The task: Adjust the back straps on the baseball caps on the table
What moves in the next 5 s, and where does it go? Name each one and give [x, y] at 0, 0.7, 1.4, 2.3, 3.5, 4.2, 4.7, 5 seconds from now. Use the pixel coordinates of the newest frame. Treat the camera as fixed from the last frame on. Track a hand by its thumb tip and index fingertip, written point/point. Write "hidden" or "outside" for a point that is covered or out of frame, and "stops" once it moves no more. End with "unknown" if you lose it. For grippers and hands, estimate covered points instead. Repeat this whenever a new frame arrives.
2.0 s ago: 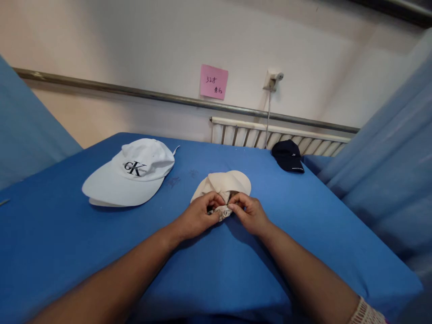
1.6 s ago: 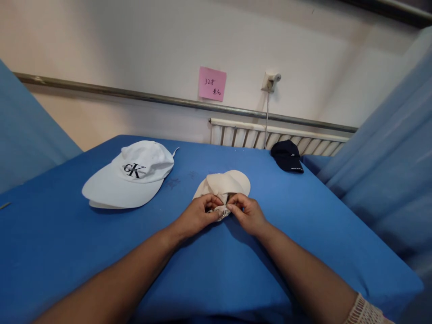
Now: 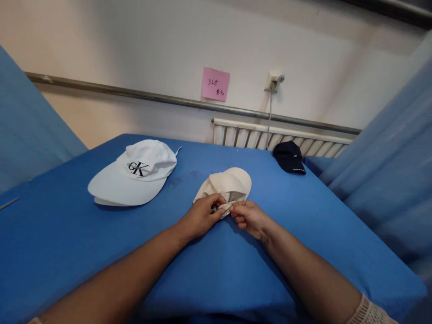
left hand: [226, 211]/[227, 210] [227, 212]/[227, 211] [228, 207]/[225, 210] [230, 209]/[223, 207] [224, 205]/[218, 202] [222, 221]/[224, 224] [216, 201]/[214, 193] [213, 201]/[214, 200]
right hand: [227, 210]/[234, 212] [226, 210]/[231, 213] [226, 209]/[232, 210] [234, 206]/[230, 207] [235, 212]/[230, 210] [245, 213]/[240, 213] [234, 220]/[232, 218] [233, 213]/[235, 214]

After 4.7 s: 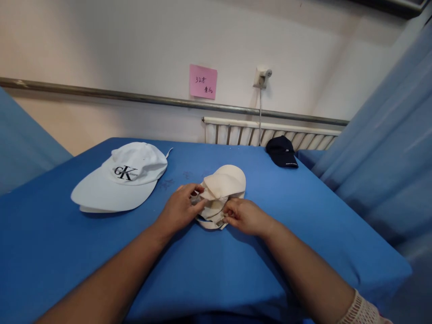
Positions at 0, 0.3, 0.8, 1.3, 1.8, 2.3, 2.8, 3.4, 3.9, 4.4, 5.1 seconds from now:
beige baseball cap: [220, 193] [220, 193] [221, 202] [220, 203] [219, 200] [217, 201] [216, 198] [215, 201] [219, 197] [214, 195] [214, 195]
left hand: [207, 202]/[205, 193] [205, 202]/[206, 200] [214, 201]/[209, 205] [210, 200]/[209, 200] [214, 205]/[216, 196] [218, 206]/[220, 203] [217, 204]/[218, 195] [215, 201]/[210, 203] [222, 203]/[214, 204] [205, 189]/[198, 191] [204, 193]/[198, 195]
right hand: [227, 219]/[225, 217] [226, 212]/[228, 213] [228, 199]/[240, 207] [229, 199]/[237, 208] [224, 204]/[221, 204] [226, 204]/[221, 200] [232, 198]/[226, 193] [237, 190]/[225, 195] [216, 205]/[214, 197] [230, 204]/[233, 205] [217, 219]/[226, 219]

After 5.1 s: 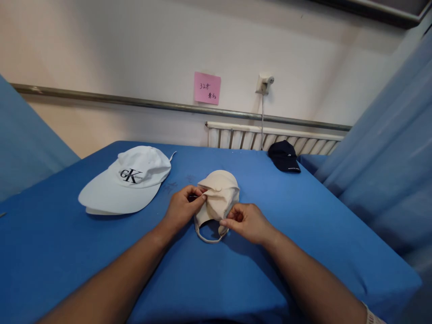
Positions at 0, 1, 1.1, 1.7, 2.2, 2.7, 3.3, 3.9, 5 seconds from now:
left hand: [207, 196]/[202, 198] [209, 204]/[209, 201] [213, 206]/[213, 202] [214, 203]/[219, 200] [208, 200]/[209, 192] [207, 197]/[208, 199] [207, 201]/[207, 195] [212, 209]/[209, 210] [197, 195]/[193, 201]
right hand: [221, 222]/[229, 223] [225, 211]/[231, 205] [223, 208]/[229, 202] [228, 199]/[228, 199] [232, 199]/[230, 195] [230, 200]/[229, 197] [234, 198]/[235, 200] [234, 202]/[241, 212] [236, 196]/[235, 196]

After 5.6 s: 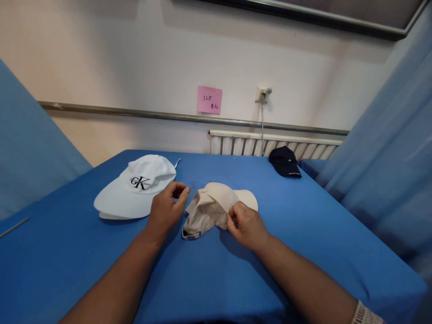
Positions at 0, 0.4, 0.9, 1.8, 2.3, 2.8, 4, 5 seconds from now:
beige baseball cap: [216, 206] [217, 205] [216, 206] [211, 206] [211, 206] [210, 207] [243, 176] [313, 182]
left hand: [190, 192]/[189, 193] [200, 202]/[197, 207] [194, 197]/[194, 199] [178, 193]/[182, 190] [191, 228]/[200, 224] [185, 237]/[198, 228] [214, 214]/[217, 212] [224, 215]/[229, 217]
right hand: [230, 218]/[231, 220] [230, 214]/[232, 215] [240, 204]/[240, 205] [228, 216]/[230, 200] [231, 215]/[231, 201] [233, 214]/[233, 202] [270, 191]/[272, 191] [330, 210]/[333, 210]

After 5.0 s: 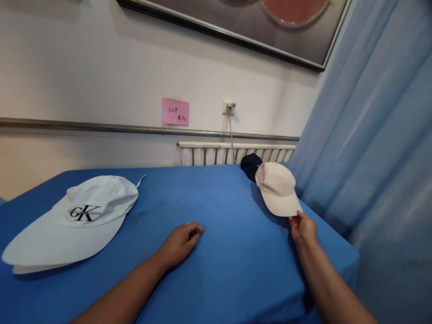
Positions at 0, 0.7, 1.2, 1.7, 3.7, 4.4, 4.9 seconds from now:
white CK baseball cap: [81, 218] [81, 218] [81, 218] [81, 218] [197, 221] [198, 231] [216, 217]
left hand: [197, 236]/[203, 237] [198, 237]/[204, 238] [198, 237]/[204, 238] [198, 239]/[204, 240] [170, 214]/[177, 210] [172, 210]/[171, 217] [196, 227]/[194, 233]
right hand: [294, 211]/[296, 210] [301, 206]/[304, 209] [298, 209]/[303, 210] [302, 212]/[307, 208] [239, 197]/[238, 195] [220, 209]/[222, 205] [234, 202]/[235, 200]

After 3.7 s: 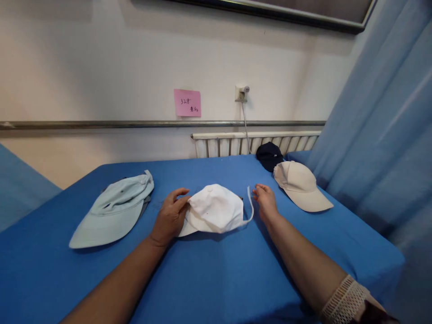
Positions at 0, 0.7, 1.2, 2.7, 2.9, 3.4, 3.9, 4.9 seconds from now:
white CK baseball cap: [212, 210] [214, 219] [231, 206] [211, 198] [211, 198] [207, 200] stops
left hand: [187, 202]/[193, 199] [188, 199]/[188, 204] [212, 215]/[210, 220] [213, 226]/[219, 219] [214, 225]/[220, 219] [217, 227]/[221, 219] [221, 229]/[219, 229] [216, 228]/[218, 223]
right hand: [254, 186]/[253, 184] [235, 198]/[237, 194] [249, 192]/[250, 190] [228, 233]/[231, 219] [225, 231]/[229, 219] [224, 211]/[229, 217] [221, 219]/[224, 219] [226, 227]/[220, 224]

